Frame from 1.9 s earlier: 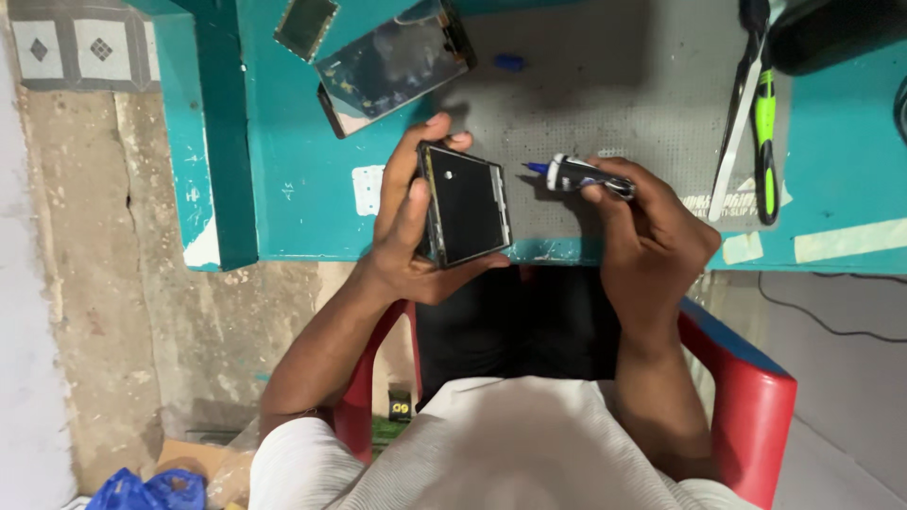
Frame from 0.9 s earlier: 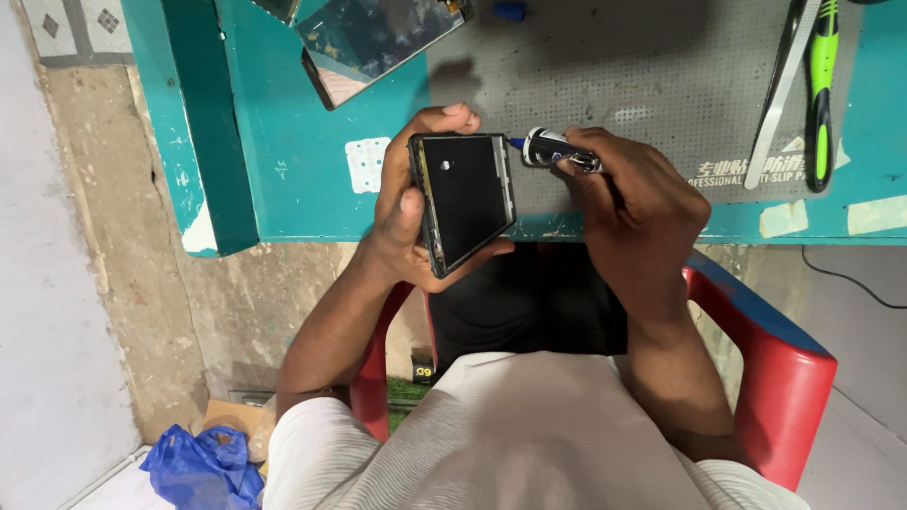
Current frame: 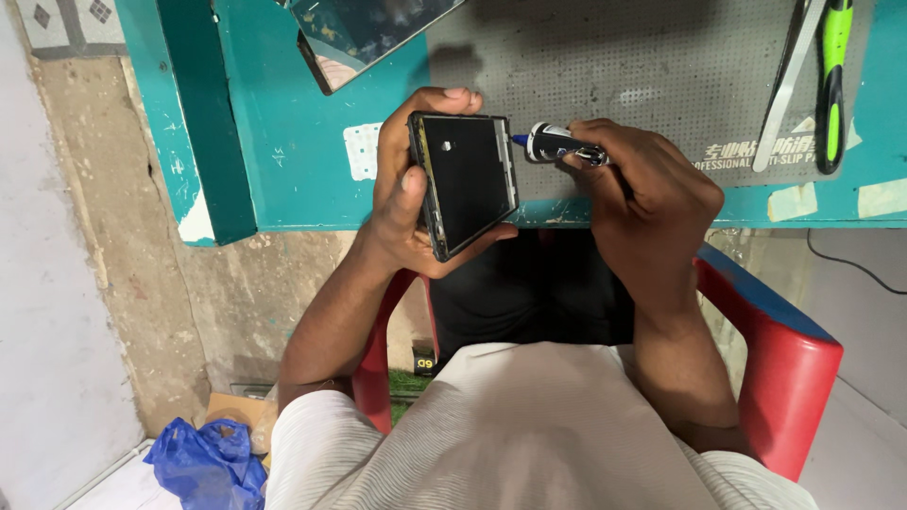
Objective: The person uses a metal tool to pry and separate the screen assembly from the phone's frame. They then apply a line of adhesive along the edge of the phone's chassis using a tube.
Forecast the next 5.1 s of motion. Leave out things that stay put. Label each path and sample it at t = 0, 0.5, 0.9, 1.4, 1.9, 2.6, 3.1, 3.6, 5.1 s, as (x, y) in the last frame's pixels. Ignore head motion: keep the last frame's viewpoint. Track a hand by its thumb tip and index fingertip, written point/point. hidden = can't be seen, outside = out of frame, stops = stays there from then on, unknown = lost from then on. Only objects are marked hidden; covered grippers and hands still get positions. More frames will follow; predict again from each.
black phone chassis: (466, 180) (468, 178) (467, 178) (467, 180) (467, 177) (464, 177) (454, 189) (431, 220) (566, 189)
black glue tube with blue nozzle: (563, 146) (562, 152) (564, 163) (567, 178) (570, 194) (572, 210) (616, 202) (593, 298) (743, 196)
left hand: (524, 234)/(418, 179) (526, 232)/(426, 179) (528, 234)/(430, 179) (527, 237)/(433, 183) (526, 236)/(431, 176) (525, 238)/(430, 177) (517, 240)/(360, 155) (302, 284)/(360, 212) (512, 329)/(373, 199)
right hand: (584, 148)/(584, 135) (582, 156)/(585, 143) (595, 169)/(588, 156) (593, 177)/(591, 170) (601, 193)/(596, 184) (602, 210)/(598, 201) (630, 205)/(644, 189) (614, 297)/(608, 261) (743, 198)/(745, 161)

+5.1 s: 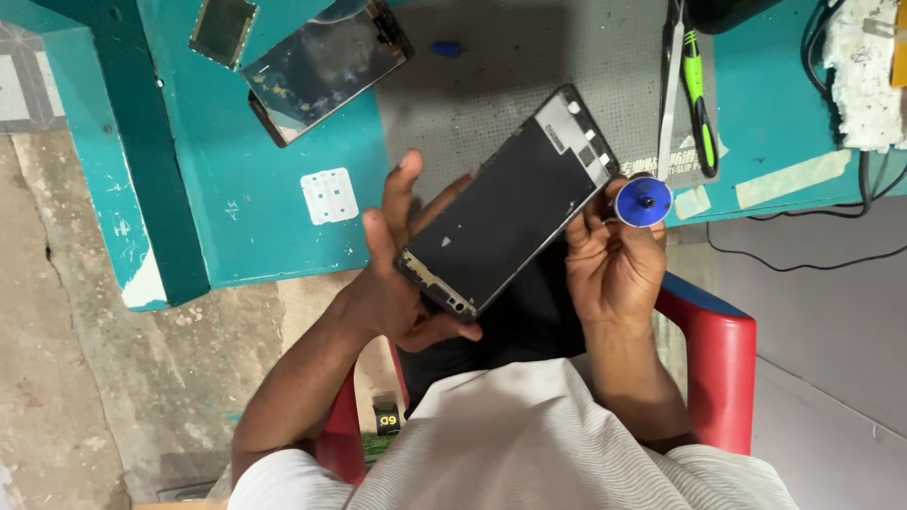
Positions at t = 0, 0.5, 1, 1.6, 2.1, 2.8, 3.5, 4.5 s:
black phone chassis: (507, 204) (508, 224) (430, 262) (452, 220) (456, 215) stops
black glue tube with blue nozzle: (638, 201) (624, 191) (524, 178) (514, 135) (500, 141) (499, 147) (501, 157) (505, 176)
left hand: (479, 331)/(357, 212) (476, 351)/(400, 232) (449, 394)/(352, 162) (480, 309)/(423, 130) (483, 306)/(418, 124) stops
right hand: (638, 201)/(634, 175) (622, 195)/(608, 173) (533, 176)/(523, 171) (525, 138)/(535, 119) (511, 140)/(516, 128) (512, 147)/(515, 133) (515, 157)/(518, 139) (526, 179)/(522, 158)

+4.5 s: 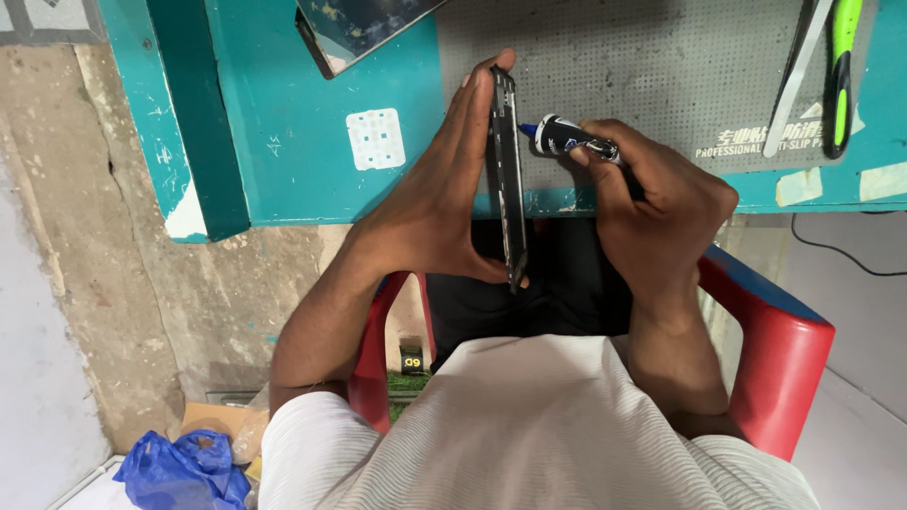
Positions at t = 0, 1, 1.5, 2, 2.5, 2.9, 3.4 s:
black glue tube with blue nozzle: (570, 140) (571, 148) (570, 152) (572, 156) (571, 160) (572, 166) (570, 170)
right hand: (595, 146)/(595, 121) (593, 151)/(597, 129) (592, 155)/(599, 137) (591, 160)/(597, 142) (594, 166)/(598, 147) (592, 168)/(599, 145) (594, 174)/(598, 160)

